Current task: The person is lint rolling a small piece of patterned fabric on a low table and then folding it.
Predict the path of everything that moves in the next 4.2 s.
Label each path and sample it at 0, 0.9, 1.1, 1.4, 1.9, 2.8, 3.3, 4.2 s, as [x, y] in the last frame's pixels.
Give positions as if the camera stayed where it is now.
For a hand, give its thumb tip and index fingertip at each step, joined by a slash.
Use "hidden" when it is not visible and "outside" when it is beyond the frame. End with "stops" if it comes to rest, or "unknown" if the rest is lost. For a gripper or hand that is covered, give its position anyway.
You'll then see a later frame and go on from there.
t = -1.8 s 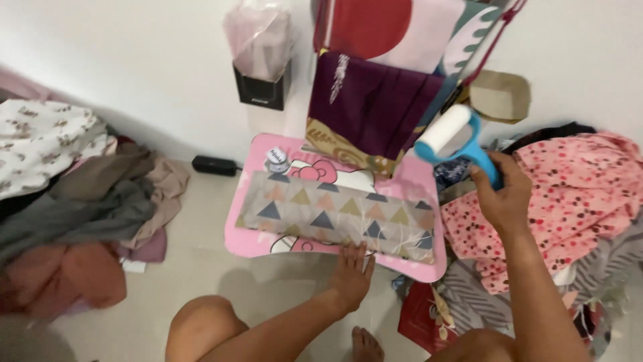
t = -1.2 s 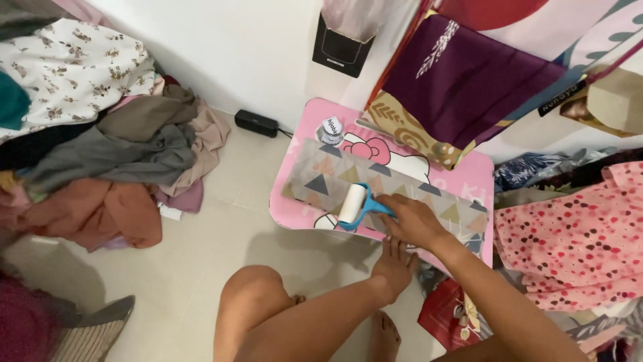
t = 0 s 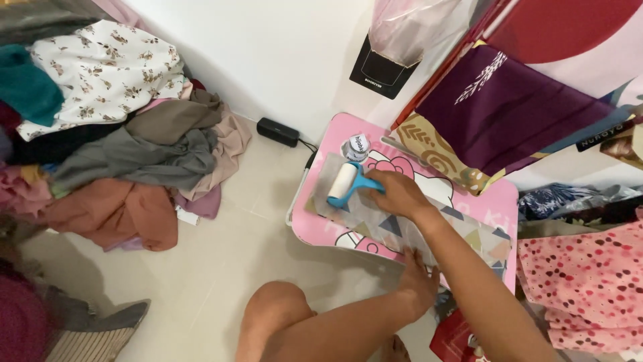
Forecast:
blue lint roller: [356, 182] [338, 203] [316, 193] [373, 186] [340, 167] [450, 220] [482, 262] [526, 257]
left hand: [423, 306]/[436, 270] [414, 289]/[425, 263] [416, 287]/[426, 263] [411, 290]/[426, 261] [405, 288]/[423, 269] [383, 231]/[377, 230] [371, 235]/[363, 228] [392, 249]/[393, 229]
right hand: [371, 191]/[364, 181] [352, 213]/[344, 201] [333, 200]/[320, 189] [391, 196]/[381, 179] [355, 176]/[346, 162] [471, 234]/[458, 213] [502, 274]/[495, 264] [552, 274]/[543, 256]

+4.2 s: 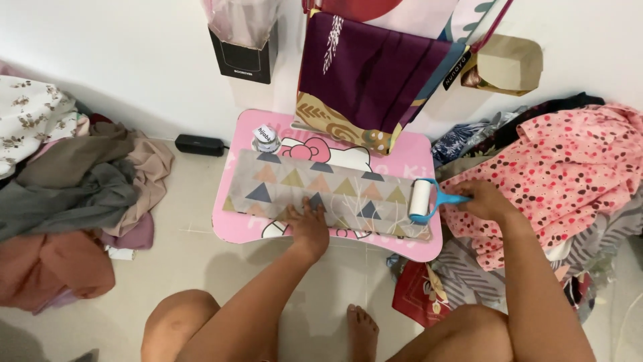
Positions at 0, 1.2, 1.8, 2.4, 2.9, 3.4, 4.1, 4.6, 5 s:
blue lint roller: [436, 199] [400, 184] [430, 201] [440, 227] [397, 178] [437, 196] [356, 195] [446, 223] [417, 184]
left hand: [318, 227]/[318, 208] [315, 228]/[319, 207] [315, 228]/[319, 207] [317, 227]/[318, 206] [401, 264]/[412, 237] [386, 273]/[411, 245] [393, 277]/[421, 251] [393, 284]/[418, 266] [392, 274]/[415, 246]
right hand: [459, 208]/[450, 194] [418, 196]/[411, 181] [450, 211]/[440, 198] [463, 238]/[452, 226] [412, 191]/[406, 172] [459, 204]/[445, 192] [372, 203]/[360, 188] [467, 236]/[453, 221] [436, 194]/[426, 177]

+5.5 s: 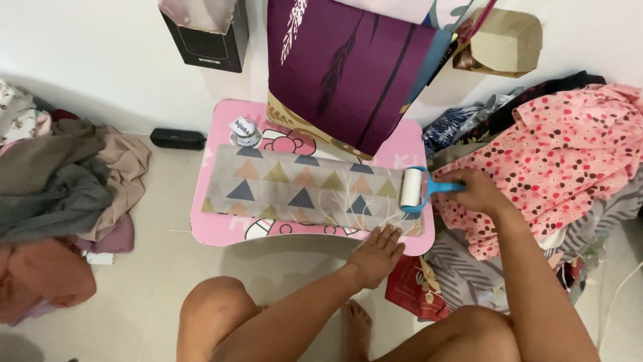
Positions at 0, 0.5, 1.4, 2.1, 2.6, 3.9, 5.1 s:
blue lint roller: [427, 187] [345, 182] [373, 211] [408, 202] [289, 204] [207, 192] [344, 169]
left hand: [376, 273]/[401, 246] [375, 275]/[403, 246] [371, 285]/[399, 265] [372, 274]/[398, 248] [371, 276]/[395, 247] [337, 254]/[354, 226] [283, 234]/[285, 231]
right hand: [447, 196]/[436, 184] [365, 192]/[349, 177] [393, 220]/[377, 203] [429, 217]/[419, 199] [307, 213]/[295, 198] [229, 194]/[214, 185] [363, 175]/[353, 161]

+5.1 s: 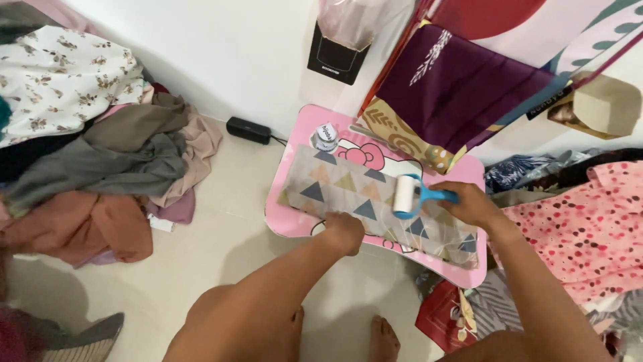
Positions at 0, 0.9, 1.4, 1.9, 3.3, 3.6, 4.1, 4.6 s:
blue lint roller: [420, 194] [422, 224] [504, 257] [465, 255] [439, 234] [406, 237] [401, 220] [374, 188]
left hand: [346, 243]/[347, 240] [353, 234]/[342, 218] [353, 237]/[339, 235] [355, 259]/[354, 257] [319, 211]/[296, 201] [319, 211]/[296, 198] [309, 176]/[295, 163] [287, 173]/[275, 164]
right hand: [438, 203]/[430, 188] [440, 236]/[430, 220] [514, 268]/[514, 254] [465, 272]/[473, 261] [434, 248]/[442, 238] [404, 250]/[410, 239] [395, 236]/[404, 225] [367, 199]/[376, 192]

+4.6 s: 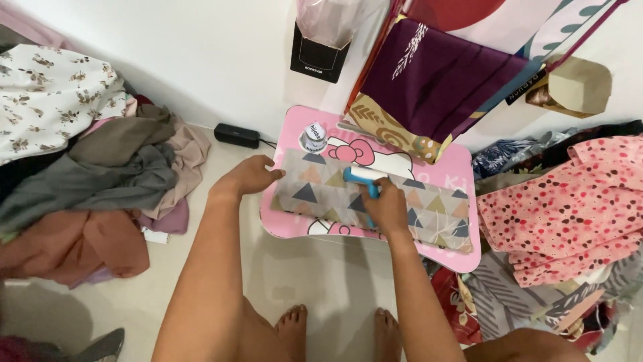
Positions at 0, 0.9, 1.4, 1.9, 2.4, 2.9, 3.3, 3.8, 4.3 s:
blue lint roller: [369, 182] [341, 173] [319, 175] [301, 205] [289, 201] [290, 165] [291, 221] [336, 207] [444, 232]
left hand: [281, 174]/[269, 166] [278, 173]/[257, 158] [270, 172]/[246, 160] [262, 166]/[237, 152] [257, 165]/[236, 151] [261, 165]/[238, 147] [265, 171]/[243, 155] [287, 216]/[269, 193] [283, 212]/[267, 192]
right hand: [363, 194]/[371, 185] [335, 187]/[345, 177] [312, 187]/[323, 180] [296, 220]/[309, 208] [281, 221]/[294, 211] [287, 178]/[298, 171] [289, 242]/[298, 225] [354, 217]/[347, 204] [464, 240]/[458, 230]

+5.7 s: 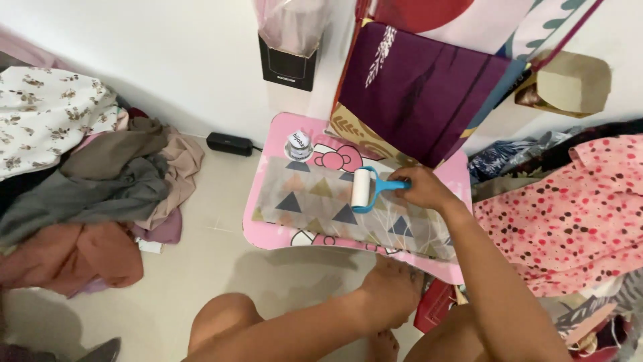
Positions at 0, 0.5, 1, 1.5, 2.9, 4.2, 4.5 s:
blue lint roller: [377, 186] [292, 173] [371, 186] [479, 218] [577, 113] [572, 123] [572, 123]
grey triangle-patterned fabric: [356, 208] [356, 208] [356, 208] [356, 208] [356, 208] [359, 233] [369, 233]
left hand: [400, 307]/[411, 277] [353, 288]/[362, 254] [354, 277]/[354, 249] [343, 240]/[337, 215] [344, 241]/[337, 196] [272, 256]/[285, 237] [262, 245]/[277, 233]
right hand: [396, 192]/[388, 183] [307, 179]/[302, 169] [390, 193]/[383, 181] [499, 232]/[495, 217] [588, 149]/[642, 132] [472, 279]/[458, 266] [486, 256]/[478, 248]

